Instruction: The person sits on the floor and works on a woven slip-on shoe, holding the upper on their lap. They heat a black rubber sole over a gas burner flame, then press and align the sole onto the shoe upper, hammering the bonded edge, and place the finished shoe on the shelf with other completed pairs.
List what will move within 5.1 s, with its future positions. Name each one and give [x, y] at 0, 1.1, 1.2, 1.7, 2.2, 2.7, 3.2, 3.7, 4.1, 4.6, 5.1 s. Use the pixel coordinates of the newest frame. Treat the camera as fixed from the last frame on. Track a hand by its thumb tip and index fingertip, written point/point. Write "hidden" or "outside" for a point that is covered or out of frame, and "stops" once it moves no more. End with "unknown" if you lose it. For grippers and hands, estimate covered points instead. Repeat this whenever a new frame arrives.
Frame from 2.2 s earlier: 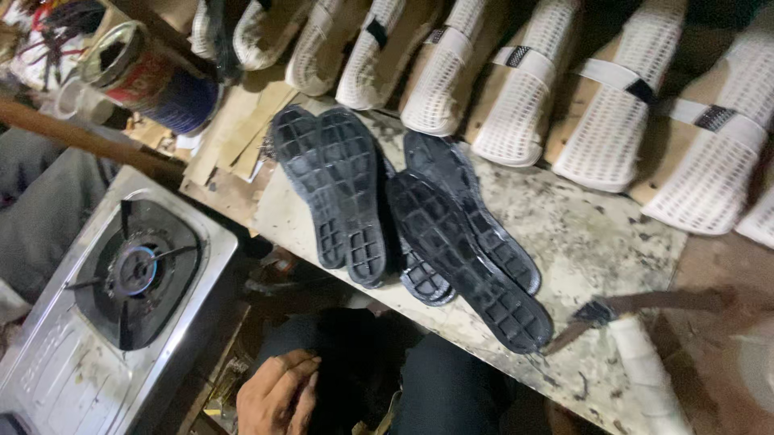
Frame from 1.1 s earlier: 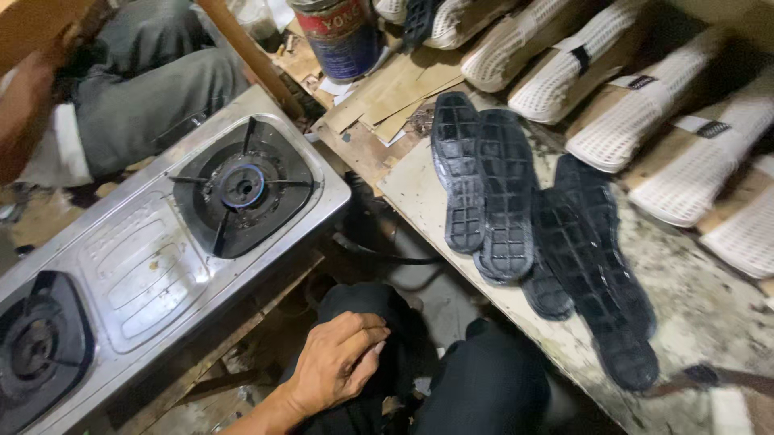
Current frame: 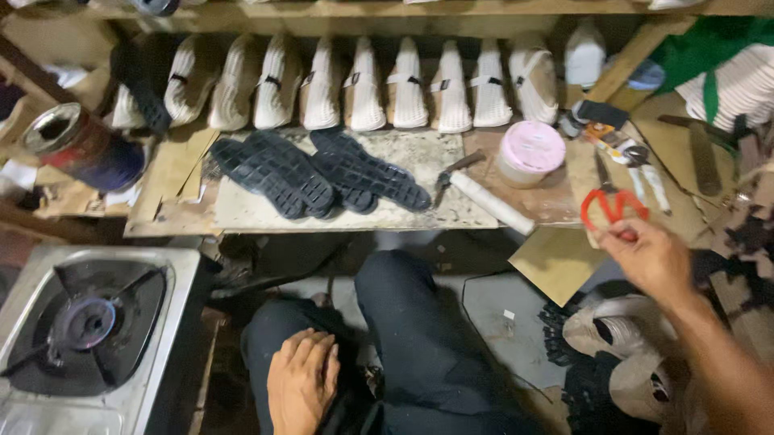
white woven slip-on shoe on a last: [490, 87] [490, 87] [490, 87] [496, 65] [482, 182] [359, 385] [400, 389] [389, 385] [392, 385] [382, 398] [382, 400]
red-handled scissors: [610, 199] hidden hidden [589, 196] stops
left hand: [334, 352]/[333, 338] [331, 348]/[328, 333] [333, 351]/[330, 335] [335, 345]/[333, 330] [347, 339]/[340, 324] [381, 379]/[362, 337] [357, 371]/[377, 349] [362, 357]/[372, 343] [358, 359]/[374, 344] [353, 347]/[358, 355] [354, 350]/[356, 361]
right hand: [602, 234]/[614, 230] [487, 86]/[504, 76] [480, 96]/[500, 74] [501, 87]/[504, 49] [539, 203]/[532, 174] [422, 368]/[405, 342] [408, 370]/[391, 340] [394, 364]/[384, 335] [392, 368]/[384, 340] [384, 384]/[378, 347] [382, 340]/[371, 344]

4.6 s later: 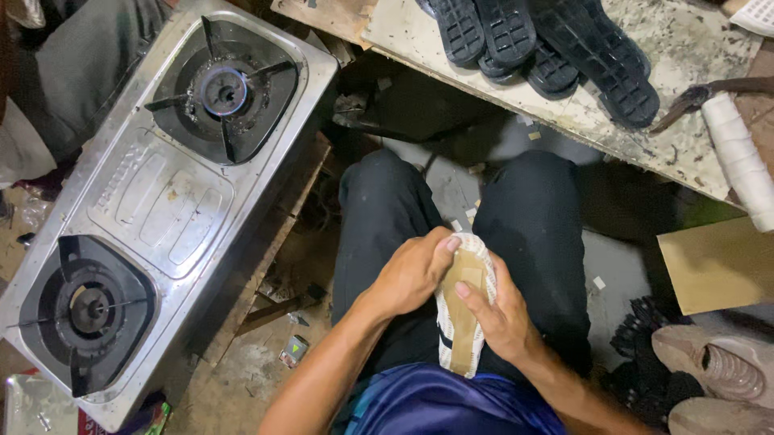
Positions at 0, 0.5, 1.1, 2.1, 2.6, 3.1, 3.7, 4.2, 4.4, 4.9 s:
white woven slip-on shoe on a last: [464, 304] [464, 304] [464, 298] [434, 164] [358, 66] [98, 59] [304, 112] [435, 260] [490, 300] [471, 301]
black rubber sole: [601, 60] [601, 60] [601, 60] [601, 60] [601, 60] [601, 60] [601, 60] [601, 60] [601, 60] [528, 105]
left hand: [457, 242]/[453, 250] [455, 244]/[448, 254] [438, 272]/[451, 249] [380, 219]/[380, 189] [365, 248]/[373, 246] [362, 236]/[364, 213] [362, 240]/[346, 202] [413, 311]/[411, 244] [464, 311]/[484, 282] [444, 284]/[443, 215]
right hand: [464, 288]/[471, 250] [484, 249]/[466, 244] [493, 275]/[481, 252] [418, 145]/[426, 117] [363, 72]/[351, 34] [112, 51]/[97, 26] [296, 105]/[274, 76] [478, 103]/[479, 71] [550, 71]/[568, 17] [557, 102]/[544, 74]

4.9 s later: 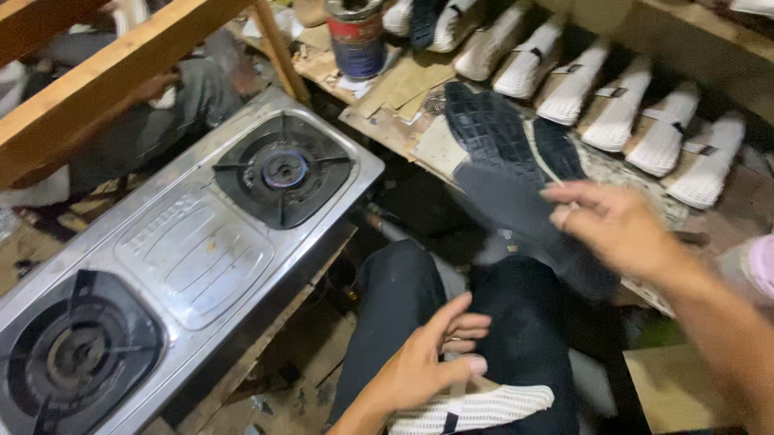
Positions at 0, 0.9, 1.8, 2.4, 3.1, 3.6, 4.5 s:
white woven slip-on shoe on a last: [472, 410] [472, 410] [472, 410] [455, 390] [441, 380] [443, 376] [420, 398]
black rubber sole: [532, 224] [372, 160] [281, 140] [528, 231] [499, 406] [477, 403] [446, 423]
left hand: [472, 361]/[468, 300] [407, 305]/[403, 279] [405, 299]/[406, 282] [504, 420]/[528, 380] [430, 333]/[454, 312] [434, 343]/[453, 316] [423, 386]/[427, 369]
right hand: [560, 225]/[549, 204] [404, 178]/[411, 171] [312, 151]/[326, 147] [534, 253]/[527, 225] [516, 416]/[499, 403] [492, 410]/[478, 403] outside

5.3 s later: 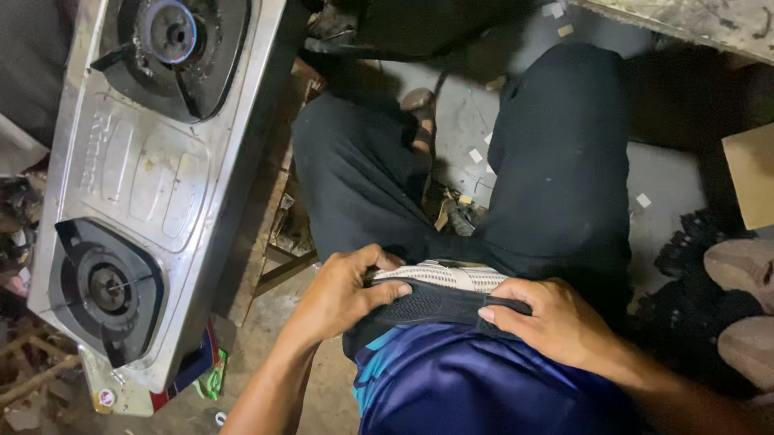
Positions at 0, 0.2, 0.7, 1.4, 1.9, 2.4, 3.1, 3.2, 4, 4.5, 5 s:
white woven slip-on shoe on a last: [441, 278] [450, 275] [456, 252] [481, 178] [483, 182] [476, 222] [465, 272] [461, 274] [445, 287] [457, 289] [448, 308]
black rubber sole: [438, 304] [446, 303] [455, 285] [482, 242] [482, 226] [480, 263] [452, 293] [445, 294] [432, 325] [453, 324] [445, 342]
left hand: [405, 289]/[396, 274] [427, 295]/[424, 270] [415, 279]/[409, 256] [473, 214]/[461, 182] [477, 193]/[453, 148] [480, 245]/[475, 188] [451, 294]/[443, 249] [445, 293]/[438, 258] [436, 333]/[432, 308] [434, 334]/[428, 308] [414, 376]/[414, 327]
right hand: [483, 314]/[489, 302] [481, 306]/[490, 296] [495, 283]/[504, 246] [506, 226]/[516, 201] [502, 207]/[513, 190] [509, 252]/[520, 226] [469, 292]/[479, 270] [462, 294]/[472, 273] [457, 321]/[476, 313] [475, 323]/[498, 319] [488, 339]/[501, 318]

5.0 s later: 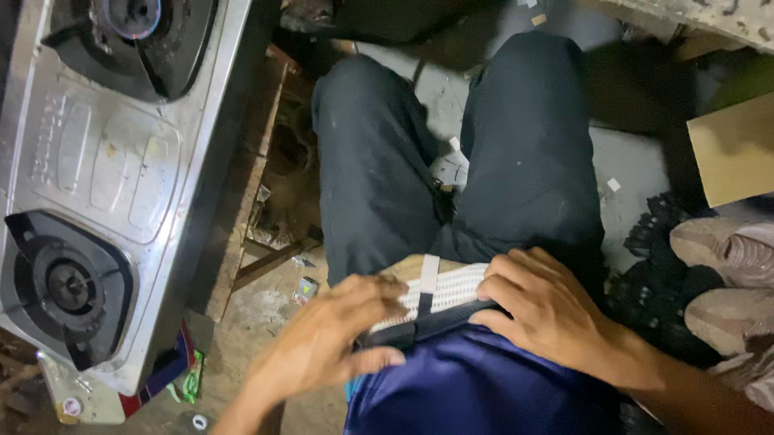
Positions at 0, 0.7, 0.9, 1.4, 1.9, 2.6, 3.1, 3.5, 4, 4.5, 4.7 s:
white woven slip-on shoe on a last: [435, 290] [470, 284] [467, 284] [472, 294] [460, 234] [437, 253] [437, 271] [459, 265] [468, 247] [464, 241] [471, 238]
black rubber sole: [433, 324] [485, 300] [480, 304] [482, 311] [420, 242] [403, 255] [465, 262] [488, 266] [499, 246] [497, 243] [501, 237]
hammer with white wrapped handle: outside outside outside outside outside outside outside [586, 270] [573, 252] [574, 225] [572, 226]
left hand: [403, 359]/[402, 310] [446, 321]/[465, 258] [443, 323]/[464, 261] [443, 334]/[463, 270] [436, 252]/[396, 114] [372, 198]/[377, 118] [402, 175]/[431, 153] [453, 158]/[466, 158] [482, 148]/[482, 153] [496, 161]/[481, 156] [514, 199]/[477, 154]
right hand: [475, 319]/[487, 298] [488, 308]/[497, 267] [496, 311]/[502, 271] [509, 308]/[502, 275] [476, 293]/[463, 250] [485, 271]/[459, 242] outside [577, 242]/[562, 204] [531, 251]/[533, 233] [534, 223]/[524, 211] [540, 220]/[527, 214]

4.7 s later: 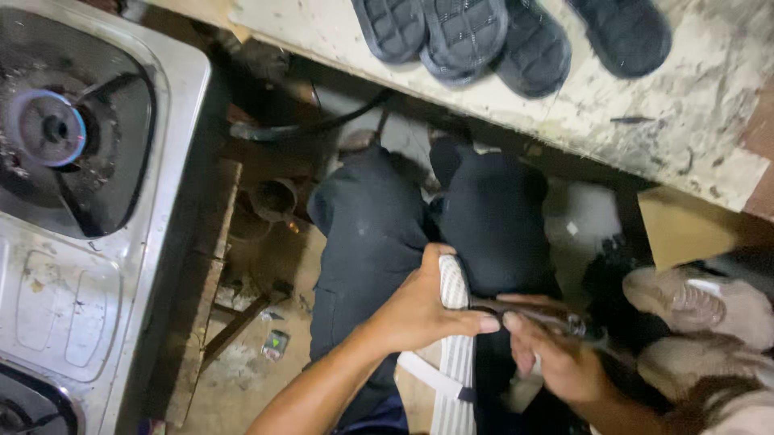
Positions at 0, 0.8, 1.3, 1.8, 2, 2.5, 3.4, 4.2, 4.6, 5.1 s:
white woven slip-on shoe on a last: [445, 353] [437, 360] [468, 410] outside outside [496, 363] [439, 314] [427, 308] stops
black rubber sole: [474, 353] [468, 354] [488, 404] outside hidden hidden [477, 311] [464, 302] stops
hammer with white wrapped handle: [542, 344] [533, 334] outside outside outside [636, 433] [552, 398] outside [538, 355] [536, 349]
left hand: [486, 318]/[447, 251] [486, 341]/[460, 249] [486, 429]/[487, 368] outside outside/[531, 424] outside [429, 311]/[454, 295] [414, 313]/[456, 307] [417, 318]/[462, 321] [421, 317]/[462, 320]
right hand: [510, 317]/[497, 303] [523, 287]/[494, 275] [540, 420]/[529, 375] outside outside/[544, 399] [574, 387]/[576, 332] [514, 370]/[512, 336] [504, 413]/[508, 381] [503, 339]/[499, 317] [506, 318]/[496, 310]

